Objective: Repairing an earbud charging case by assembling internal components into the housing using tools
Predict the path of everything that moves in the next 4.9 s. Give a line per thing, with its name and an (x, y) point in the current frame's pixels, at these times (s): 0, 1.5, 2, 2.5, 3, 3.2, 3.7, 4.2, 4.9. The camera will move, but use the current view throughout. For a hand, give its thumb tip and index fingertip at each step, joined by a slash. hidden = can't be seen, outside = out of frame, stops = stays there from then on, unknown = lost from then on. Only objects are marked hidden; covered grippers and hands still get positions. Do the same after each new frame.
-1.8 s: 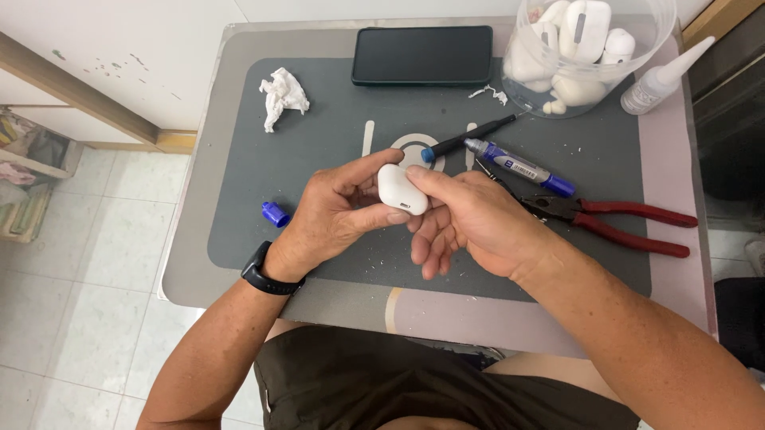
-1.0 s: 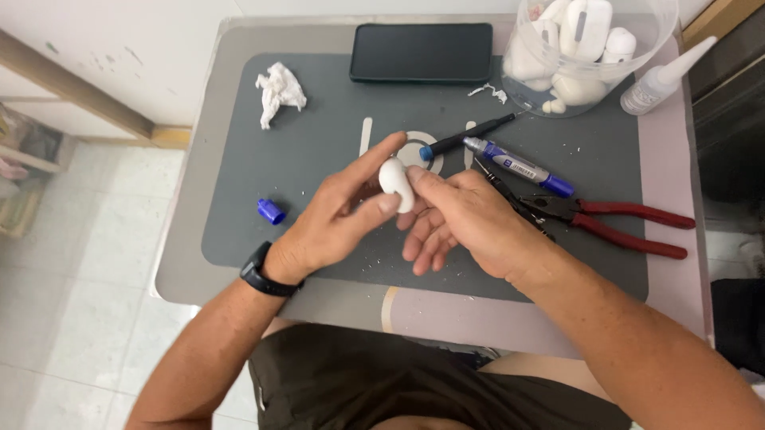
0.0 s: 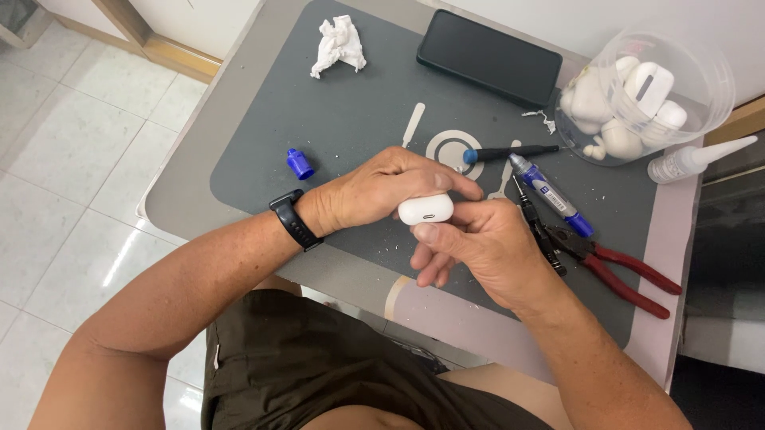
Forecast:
white earbud charging case: (426, 209) (404, 181) (437, 176) (438, 167) (439, 173) (439, 175) (439, 179) stops
blue-handled screwdriver: hidden (476, 223) (596, 185) (599, 200) (551, 214) (543, 218) (526, 236) (535, 221) (532, 226)
left hand: (446, 177)/(480, 186) (393, 189)/(430, 170) (451, 192)/(476, 170) (455, 181)/(473, 157) (456, 187)/(475, 168) (457, 190)/(475, 170) (456, 196)/(473, 178) (460, 200)/(479, 186) (457, 198)/(477, 184)
right hand: (416, 230)/(416, 242) (470, 222)/(482, 222) (587, 153)/(555, 148) (546, 184)/(539, 183) (502, 199)/(491, 196) (496, 206)/(490, 200) (490, 214)/(486, 211) stops

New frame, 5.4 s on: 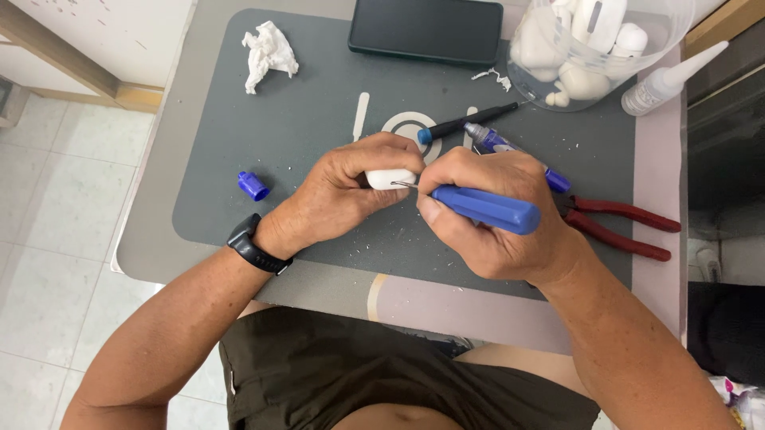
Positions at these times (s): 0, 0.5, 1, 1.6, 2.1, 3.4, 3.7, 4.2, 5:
white earbud charging case: (391, 179) (382, 170) (386, 165) (386, 173) (390, 178) (407, 184) (381, 162) (396, 179) (415, 161)
blue-handled screwdriver: (469, 202) (452, 141) (521, 161) (493, 193) (490, 189) (518, 135) (463, 122) (463, 156) (464, 221)
left hand: (413, 190)/(425, 176) (405, 183)/(417, 153) (406, 180)/(417, 150) (407, 186)/(419, 163) (397, 194)/(423, 170) (406, 201)/(429, 164) (391, 182)/(402, 146) (397, 199)/(412, 163) (414, 175)/(412, 137)
right hand: (427, 195)/(430, 201) (435, 158)/(469, 186) (467, 152)/(462, 157) (446, 185)/(436, 179) (444, 184)/(433, 184) (468, 147)/(451, 158) (444, 149)/(471, 182) (401, 191)/(387, 191) (452, 143)/(406, 149)

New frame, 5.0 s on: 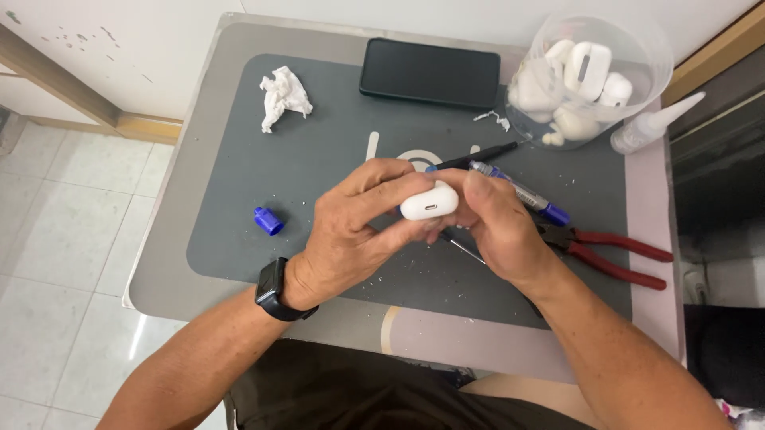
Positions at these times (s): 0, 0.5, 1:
left hand: (430, 215)/(428, 180) (405, 183)/(430, 175) (417, 204)/(426, 191)
right hand: (465, 186)/(418, 188) (396, 237)/(414, 166) (403, 232)/(423, 223)

